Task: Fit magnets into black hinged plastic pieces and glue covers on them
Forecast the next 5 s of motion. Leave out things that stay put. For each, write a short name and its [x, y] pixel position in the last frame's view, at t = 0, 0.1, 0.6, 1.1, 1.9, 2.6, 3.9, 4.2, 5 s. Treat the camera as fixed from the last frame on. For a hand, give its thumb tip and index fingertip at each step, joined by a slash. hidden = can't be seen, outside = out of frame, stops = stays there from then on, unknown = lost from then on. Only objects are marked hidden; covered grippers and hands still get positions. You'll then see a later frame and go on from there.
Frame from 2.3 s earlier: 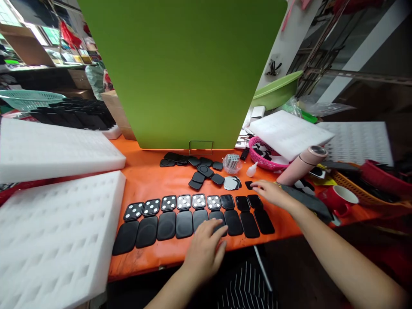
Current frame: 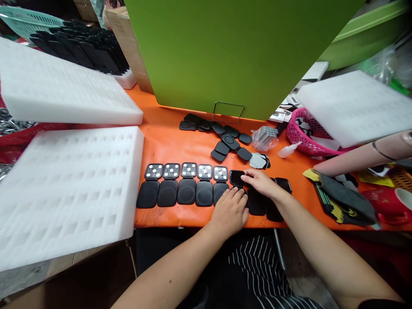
black square cover: hidden hidden hidden hidden hidden [267, 163] [230, 201] [226, 198] [231, 202]
black square cover: hidden hidden hidden hidden hidden hidden [229, 200] [225, 197] [234, 211]
left hand: [248, 209]/[249, 196] [248, 209]/[249, 196] [248, 209]/[249, 196] [248, 209]/[250, 195] [248, 210]/[252, 197] [234, 212]/[241, 204] [225, 203]/[224, 204] [225, 204]/[224, 194] [227, 211]/[228, 212]
right hand: [241, 176]/[243, 180] [241, 177]/[243, 181] [239, 176]/[247, 181] [240, 175]/[244, 176] [256, 165]/[258, 160] [264, 167]/[265, 160] [235, 191]/[231, 192] [232, 189]/[230, 187] [237, 196]/[237, 198]

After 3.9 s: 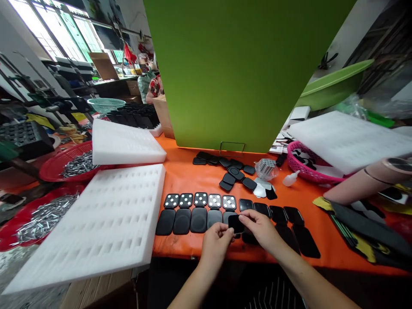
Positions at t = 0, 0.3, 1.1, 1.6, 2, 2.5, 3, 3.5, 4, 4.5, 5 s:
black square cover: [236, 223] [232, 220] [236, 224] [237, 200] [228, 200] [227, 200] [228, 201] stops
black square cover: [236, 226] [233, 222] [242, 236] [246, 235] [246, 234] [245, 234] [245, 234] [245, 235] [245, 234] [240, 227] [230, 213]
left hand: [233, 228]/[233, 230] [232, 228]/[232, 220] [235, 235]/[237, 238] [242, 231]/[243, 231] [242, 228]/[241, 228] [241, 227]/[242, 229] [242, 227]/[242, 229] [241, 227]/[242, 229] [241, 227]/[242, 230] [234, 229]/[239, 230] [217, 225]/[223, 219]
right hand: [240, 216]/[238, 218] [237, 214]/[237, 213] [243, 220]/[244, 224] [241, 202]/[245, 207] [232, 201]/[236, 206] [232, 201]/[236, 206] [231, 201]/[238, 205] [231, 202]/[237, 205] [240, 204]/[231, 204] [244, 217]/[244, 232] [232, 215]/[236, 219]

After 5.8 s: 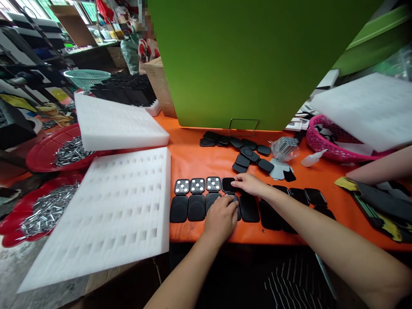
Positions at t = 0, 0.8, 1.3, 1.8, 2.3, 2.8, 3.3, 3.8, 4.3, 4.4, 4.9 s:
black square cover: hidden hidden hidden hidden hidden [284, 176] [251, 211] [235, 212] [236, 209] [235, 209] [239, 210]
black square cover: hidden hidden hidden hidden hidden [286, 176] [253, 214] [236, 214] [236, 213] [235, 212] [238, 216]
black square cover: hidden hidden hidden hidden hidden [286, 176] [253, 214] [236, 214] [236, 213] [235, 212] [238, 216]
left hand: [236, 209]/[240, 203] [236, 209]/[241, 204] [237, 209]/[240, 203] [237, 212]/[242, 204] [238, 214]/[244, 206] [247, 212]/[250, 203] [256, 211]/[246, 194] [244, 214]/[237, 201] [241, 218]/[233, 200] [241, 217]/[233, 202] [244, 220]/[235, 205]
right hand: [232, 184]/[237, 187] [230, 184]/[237, 187] [231, 190]/[229, 189] [235, 194]/[229, 192] [277, 178]/[275, 165] [286, 175]/[280, 174] [259, 204]/[254, 196] [241, 204]/[243, 208] [243, 196]/[242, 204] [241, 200]/[240, 202] [243, 198]/[245, 202]

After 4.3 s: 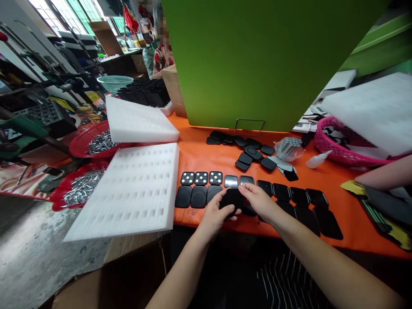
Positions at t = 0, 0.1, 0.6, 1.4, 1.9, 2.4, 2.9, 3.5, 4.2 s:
black square cover: [232, 199] [232, 199] [235, 200] [234, 196] [236, 184] [229, 164] [226, 163] stops
shiny square sheet: hidden hidden hidden hidden [225, 205] [222, 209] [239, 203] [275, 200] hidden
black square cover: [232, 201] [231, 200] [234, 204] [231, 203] [225, 205] [222, 209] [239, 204] [250, 207] [262, 216]
black square cover: [232, 201] [231, 200] [234, 204] [231, 203] [225, 206] [222, 209] [239, 205] [250, 208] [262, 217]
left hand: [235, 205]/[231, 191] [235, 204]/[230, 192] [238, 207]/[232, 195] [233, 204]/[228, 198] [223, 200]/[224, 191] [224, 202]/[221, 195] [241, 209]/[238, 191] [260, 211]/[241, 193] [273, 217]/[255, 199]
right hand: [239, 187]/[239, 194] [237, 190]/[237, 193] [239, 189]/[242, 193] [238, 184]/[240, 189] [239, 183]/[241, 191] [234, 163]/[235, 167] [242, 196]/[244, 199] [288, 197]/[287, 194] [355, 203]/[351, 197]

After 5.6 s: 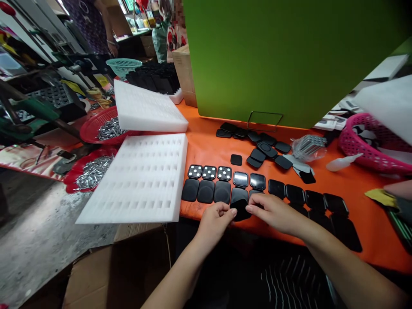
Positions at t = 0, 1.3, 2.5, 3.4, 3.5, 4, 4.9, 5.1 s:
black square cover: [240, 209] [250, 196] [222, 171] stops
black square cover: [240, 211] [242, 207] hidden hidden hidden hidden [236, 195] [240, 201]
left hand: [238, 212]/[234, 217] [238, 204]/[237, 207] [235, 199]/[237, 201] [235, 199]/[237, 201] [235, 199]/[237, 201] [235, 200]/[239, 200] [237, 199]/[237, 202] [222, 196]/[221, 191]
right hand: [249, 209]/[254, 215] [257, 196]/[257, 202] [227, 173]/[232, 177] [226, 173]/[231, 179] [226, 173]/[232, 179] [224, 176]/[224, 177] [242, 197]/[242, 200] [243, 198]/[246, 203]

